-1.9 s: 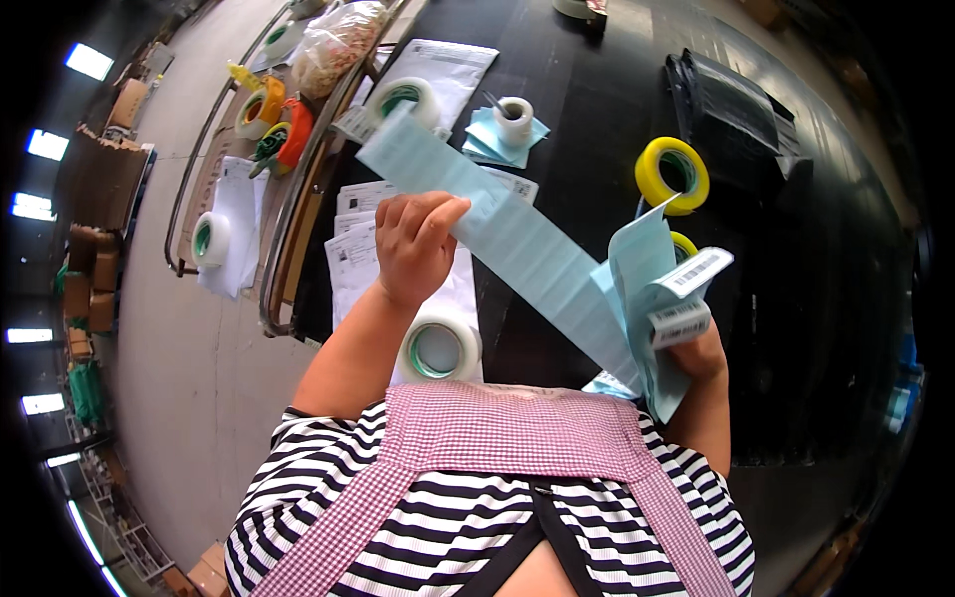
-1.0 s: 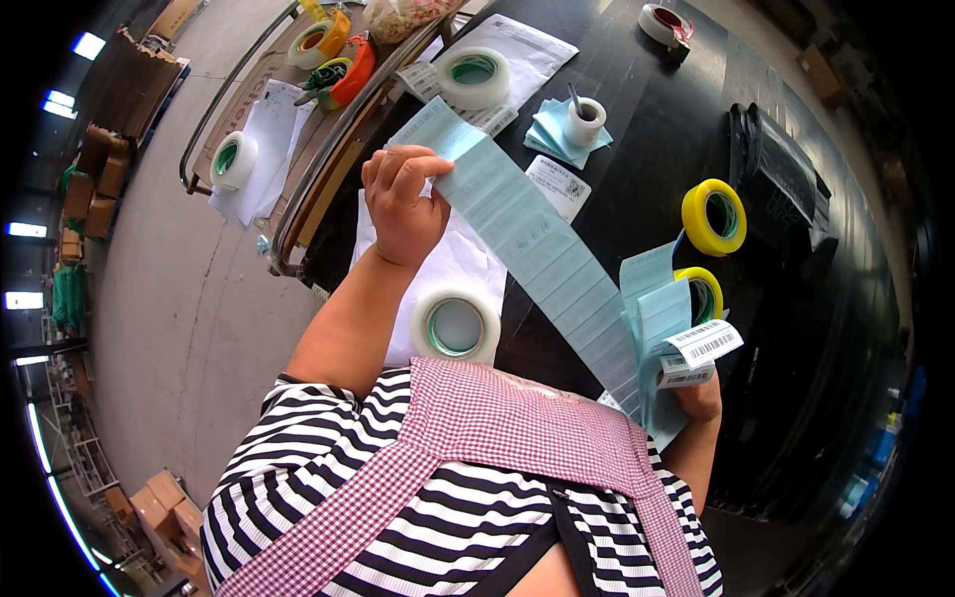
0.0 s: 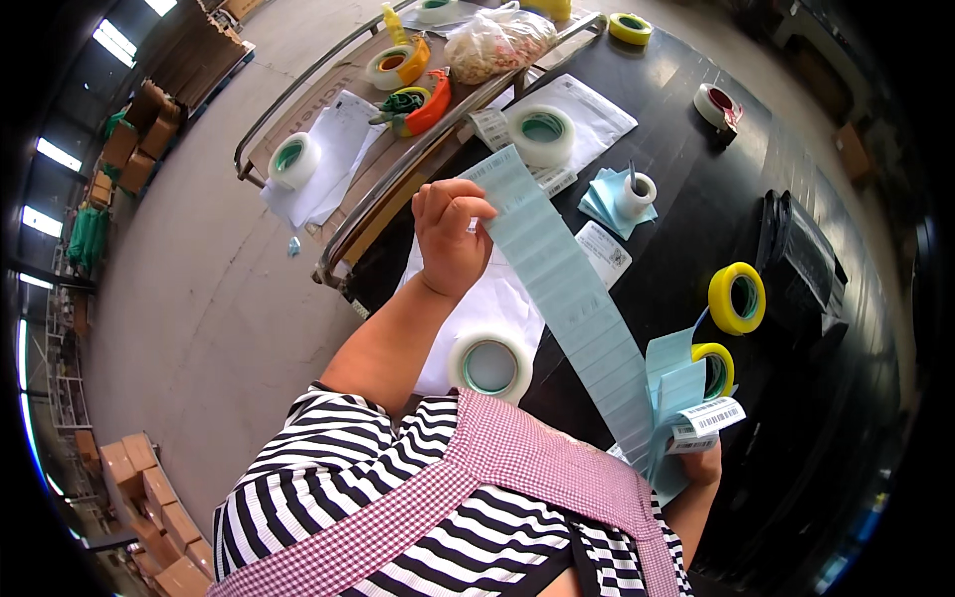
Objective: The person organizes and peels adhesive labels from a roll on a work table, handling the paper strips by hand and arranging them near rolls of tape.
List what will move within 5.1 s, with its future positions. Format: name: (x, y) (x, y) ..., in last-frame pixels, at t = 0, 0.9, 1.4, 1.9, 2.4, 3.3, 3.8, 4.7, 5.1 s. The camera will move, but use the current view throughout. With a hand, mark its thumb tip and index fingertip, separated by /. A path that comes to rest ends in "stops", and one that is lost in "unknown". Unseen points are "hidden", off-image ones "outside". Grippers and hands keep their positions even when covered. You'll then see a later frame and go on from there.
long blue label strip with a few barcodes: (564, 284) (588, 298) (604, 303) (567, 325) (579, 319) (640, 361) (640, 361) (638, 365) (630, 366)
bunch of blue label strips: (679, 410) (694, 392) (698, 421) (656, 415) (639, 433) (682, 453) (677, 478) (679, 472) (656, 455)
left hand: (482, 210)/(486, 213) (515, 190)/(519, 183) (563, 214)/(570, 207) (539, 230)/(526, 209) (546, 218)/(533, 195) (601, 353)/(592, 315) (615, 399)/(606, 386) (661, 286)/(679, 234) (635, 336)/(660, 318)
right hand: (677, 438)/(681, 422) (682, 423)/(690, 403) (694, 433)/(696, 411) (650, 434)/(652, 416) (635, 441)/(641, 424) (691, 455)/(690, 440) (678, 484)/(677, 475) (670, 488)/(671, 471) (648, 470)/(655, 444)

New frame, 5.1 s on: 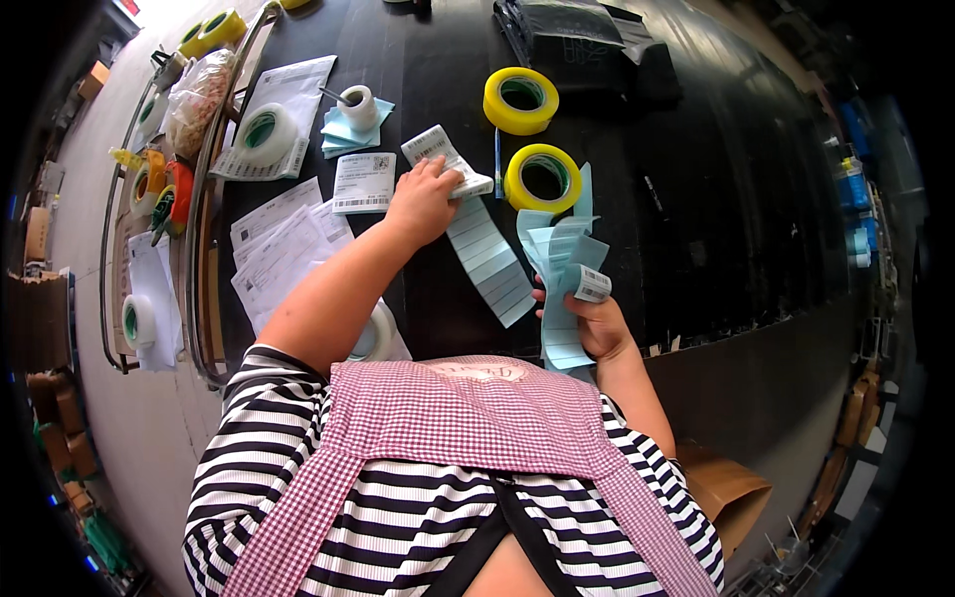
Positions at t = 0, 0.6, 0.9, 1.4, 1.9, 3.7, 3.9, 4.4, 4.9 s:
long blue label strip with a few barcodes: (472, 231) (478, 306) stops
bunch of blue label strips: (566, 279) (557, 242) (533, 245) (575, 233) (566, 267) (589, 260) (581, 258) (592, 263) (594, 230)
short blue label strip: hidden hidden (485, 234) (486, 254) (488, 250) (432, 238) (356, 315) (407, 269) (472, 241)
left hand: (455, 205)/(462, 173) (522, 273)/(528, 260) (507, 259)/(503, 236) (466, 228)/(465, 211) (454, 205)/(468, 205) (409, 278)/(421, 225) (367, 304)/(348, 298) (414, 291)/(399, 284) (470, 215)/(439, 134)
right hand: (569, 298)/(558, 272) (562, 261)/(560, 234) (542, 261)/(543, 234) (572, 252)/(568, 231) (557, 274)/(533, 255) (598, 263)/(581, 247) (588, 261)/(573, 265) (598, 266)/(582, 269) (588, 246)/(584, 219)

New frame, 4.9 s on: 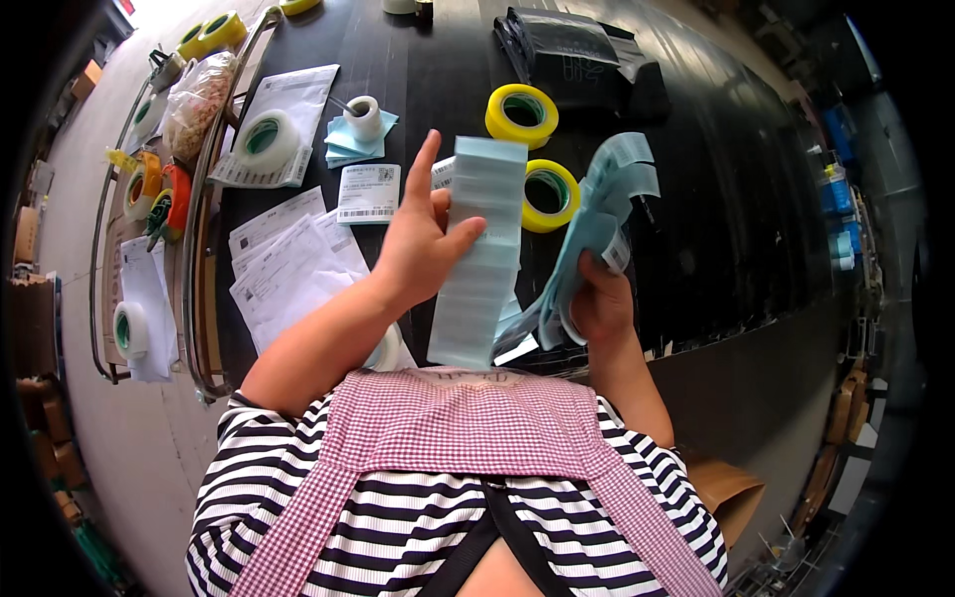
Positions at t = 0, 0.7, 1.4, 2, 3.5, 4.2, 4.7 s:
bunch of blue label strips: (594, 242) (548, 253) (608, 261) (716, 252) (688, 237) (569, 281) (576, 330)
long barcode label strip: hidden (482, 268) (495, 250) (544, 231) (548, 243) (489, 294) (524, 254)
short blue label strip: (480, 254) (520, 187) hidden hidden hidden hidden hidden
left hand: (479, 228)/(448, 149) (499, 247)/(492, 255) (441, 203)/(455, 206) (418, 227)/(405, 231) (443, 277)/(438, 273) (521, 282)/(505, 257) (496, 259)/(502, 251)
right hand: (589, 256)/(584, 231) (557, 264)/(561, 240) (611, 273)/(600, 254) (711, 253)/(704, 234) (682, 256)/(667, 233) (597, 265)/(569, 244) (574, 330)/(559, 295)

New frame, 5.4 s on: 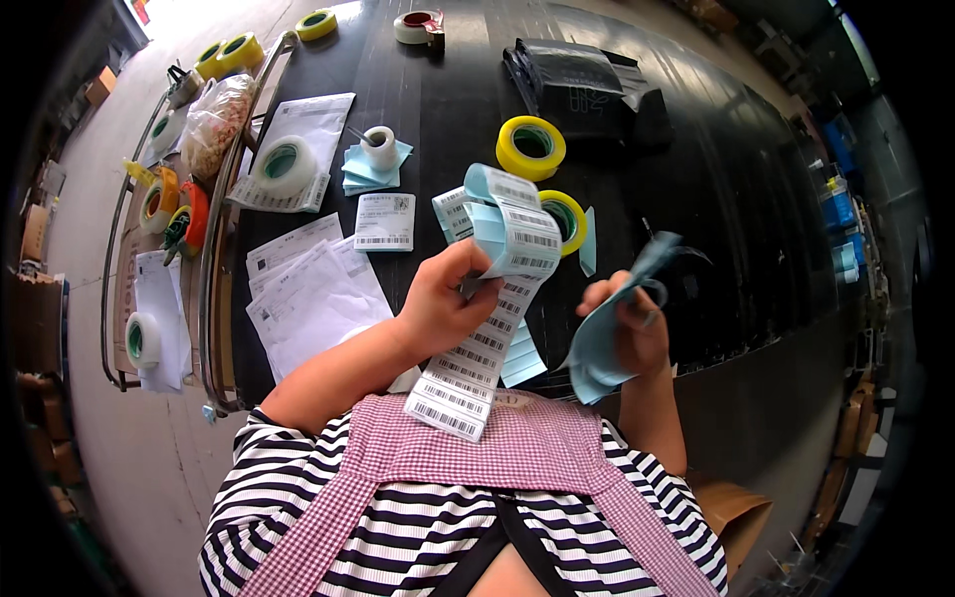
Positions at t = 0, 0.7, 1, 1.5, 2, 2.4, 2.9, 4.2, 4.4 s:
bunch of blue label strips: (615, 313) (599, 272) (588, 270) (550, 292) (579, 283) (586, 307) (583, 304) (530, 300) (514, 272)
long barcode label strip: (500, 306) (502, 283) (498, 287) (485, 201) stops
short blue label strip: hidden hidden hidden (512, 263) (513, 294) (514, 298) (511, 296) (295, 356) (302, 348)
left hand: (493, 292)/(489, 276) (493, 267)/(462, 218) (500, 293)/(478, 244) (506, 298)/(501, 259) (505, 298)/(498, 260) (506, 299)/(499, 258) (506, 300)/(498, 258) (318, 358)/(296, 316) (314, 351)/(298, 318)
right hand: (628, 302)/(610, 293) (611, 277)/(601, 258) (599, 276)/(593, 254) (553, 297)/(553, 275) (584, 289)/(579, 269) (594, 294)/(587, 281) (589, 294)/(581, 286) (551, 283)/(541, 271) (530, 288)/(531, 263)

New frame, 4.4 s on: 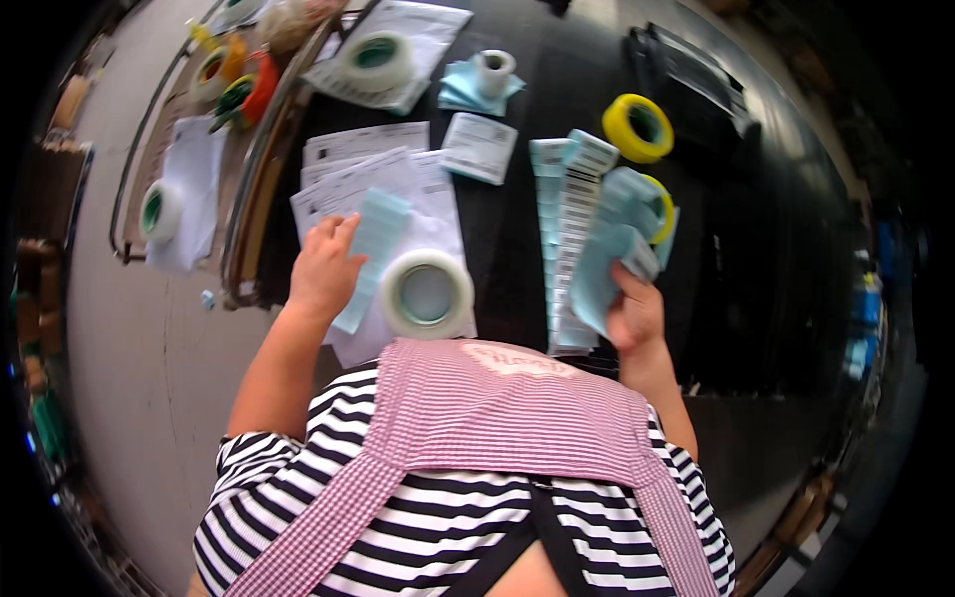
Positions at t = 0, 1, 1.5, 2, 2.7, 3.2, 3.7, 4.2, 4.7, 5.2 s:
long blue label strip with a few barcodes: (548, 231) (548, 231) (548, 231) (556, 228) (586, 248) (582, 173) (576, 150) stops
bunch of blue label strips: (615, 246) (587, 276) (586, 269) (579, 241) (579, 246) (575, 146) (580, 130) stops
long barcode label strip: (571, 231) (571, 231) (571, 231) (586, 242) (581, 244) (573, 154) stops
short blue label strip: (370, 254) (387, 185) stops
yellow tape roll: (637, 127) (637, 127) (637, 127) (637, 127) (637, 127) (641, 128) (626, 95) (587, 93) stops
white square shipping labels: (479, 148) (479, 148) (479, 148) (479, 148) (479, 148) (479, 148) (479, 148) (479, 148) (482, 148) (514, 150)
left hand: (363, 260)/(356, 219) (567, 282)/(573, 241) (546, 225)/(530, 208) (573, 222)/(555, 197) (571, 180)/(560, 150) (560, 91)/(557, 70) (557, 54)/(551, 30) (457, 100)/(466, 85) (459, 148)/(440, 133) (500, 173)/(486, 130)
right hand: (614, 267)/(619, 242) (595, 264)/(581, 251) (593, 265)/(602, 248) (583, 248)/(594, 240) (657, 181)/(659, 165) (635, 150)/(636, 127) (619, 128)/(625, 111) (589, 127)/(594, 104) (524, 218)/(517, 198) (527, 216)/(529, 199)

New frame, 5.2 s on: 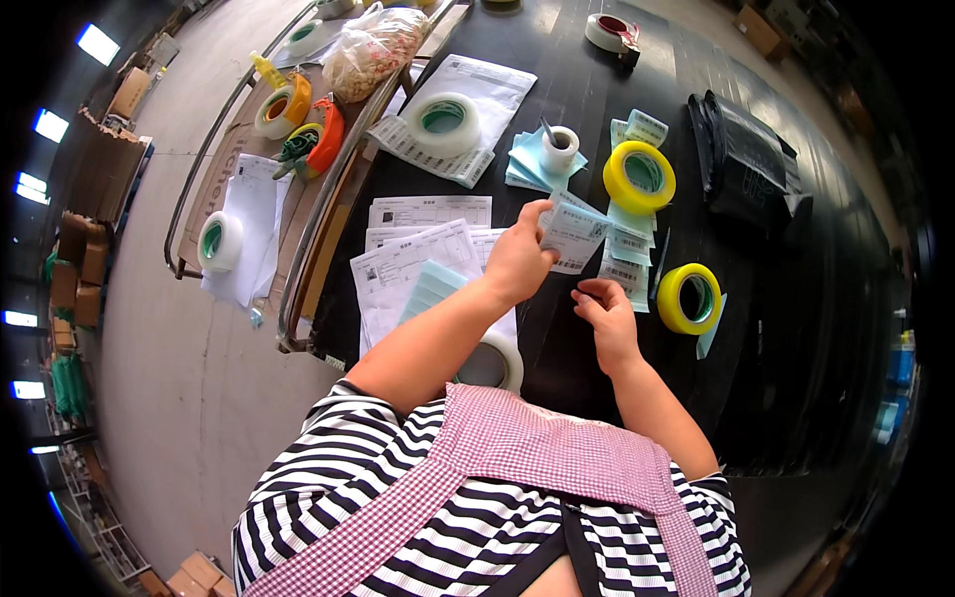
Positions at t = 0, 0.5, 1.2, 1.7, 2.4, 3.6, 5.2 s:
yellow tape roll: (688, 298) (688, 298) (688, 298) (685, 291) (592, 213) (573, 233) (573, 233)
white square shipping labels: (570, 233) (615, 270) (614, 232) (563, 228) stops
stack of blue square sheets: (543, 163) (543, 163) (543, 163) (543, 163) (543, 163) (546, 162) (607, 368)
small white tape roll: (558, 148) (558, 148) (558, 148) (558, 148) (558, 148) (578, 122) (586, 130)
left hand: (555, 256)/(544, 211) (549, 252)/(546, 242) (596, 233)/(585, 201) (545, 235)/(545, 224) (532, 222)/(528, 209) (536, 180)/(506, 142) (569, 382)/(587, 369)
right hand: (578, 299)/(581, 280) (627, 285)/(629, 278) (618, 245)/(621, 241) (684, 286)/(697, 287) (591, 254)/(586, 231) (574, 134)/(590, 96) (616, 344)/(622, 333)

